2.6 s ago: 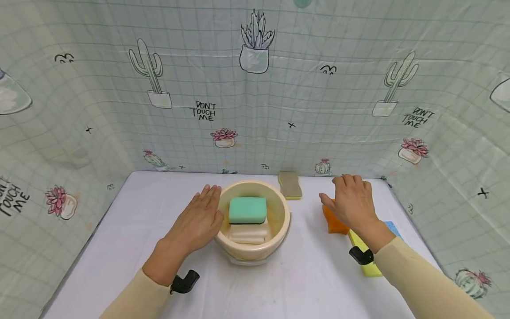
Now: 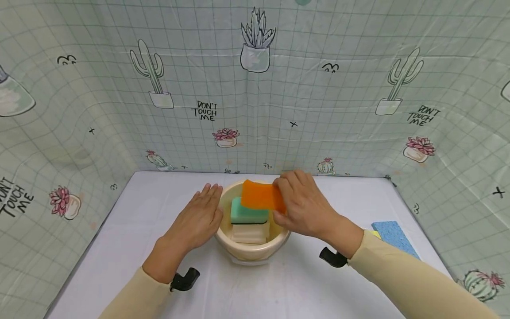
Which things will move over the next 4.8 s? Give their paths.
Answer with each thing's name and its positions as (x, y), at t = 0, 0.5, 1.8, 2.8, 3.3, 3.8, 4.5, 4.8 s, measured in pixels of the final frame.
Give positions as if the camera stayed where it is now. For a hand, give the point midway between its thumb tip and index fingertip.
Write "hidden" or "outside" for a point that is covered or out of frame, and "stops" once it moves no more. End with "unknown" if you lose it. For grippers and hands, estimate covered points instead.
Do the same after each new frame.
orange sponge: (263, 196) (246, 216) (245, 235) stops
gray and yellow scouring sponge: (287, 174) (287, 174) (287, 174) (287, 174) (290, 182) (293, 183) (299, 178) (291, 165)
right hand: (278, 196) (263, 212) (261, 215) (300, 175) (295, 187) (304, 191) (311, 188) (306, 176)

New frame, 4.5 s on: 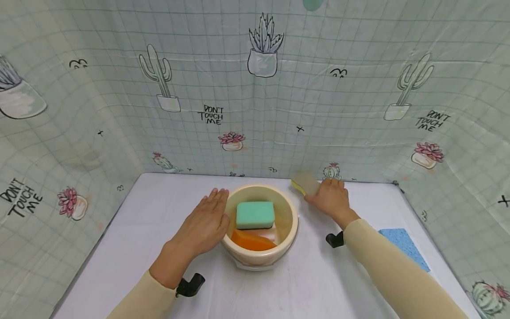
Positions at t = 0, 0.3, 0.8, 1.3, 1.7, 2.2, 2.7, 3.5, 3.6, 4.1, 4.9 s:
gray and yellow scouring sponge: (307, 185) (300, 174) (261, 211) (256, 219) (258, 220) (255, 229) (258, 233) (257, 233) (258, 233) (256, 220) (255, 208)
right hand: (317, 192) (312, 180) (274, 209) (265, 218) (272, 220) (270, 229) (264, 226) (265, 228) (266, 230) (263, 222) (260, 208)

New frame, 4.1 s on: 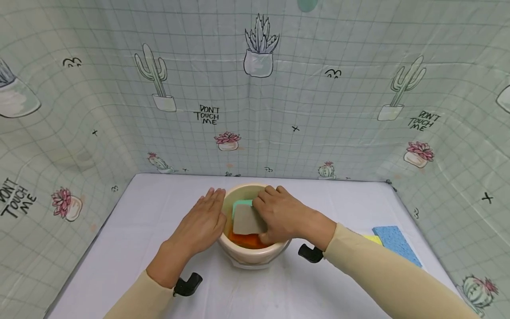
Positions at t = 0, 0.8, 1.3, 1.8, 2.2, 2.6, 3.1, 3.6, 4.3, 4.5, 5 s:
gray and yellow scouring sponge: (253, 220) (252, 207) stops
yellow sponge: (374, 240) (374, 240) (374, 240) (374, 240) (374, 240) (381, 258) (373, 254) (322, 193) (257, 224) (254, 224) (257, 234)
right hand: (259, 222) (256, 207) (266, 202) (341, 198) (377, 236) (378, 261) (371, 258) (323, 200) (263, 222) (261, 222) (259, 224)

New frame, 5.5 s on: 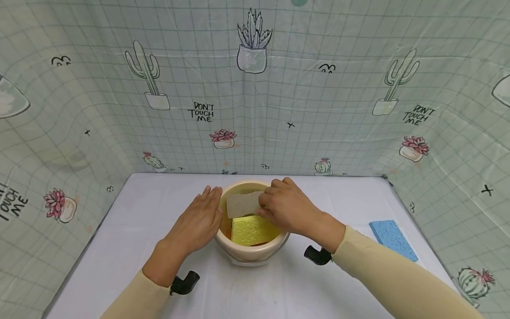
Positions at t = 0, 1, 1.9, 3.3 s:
blue sponge: (393, 240) (393, 240) (398, 246) (258, 222)
right hand: (263, 211) (369, 216) (396, 249) (269, 217)

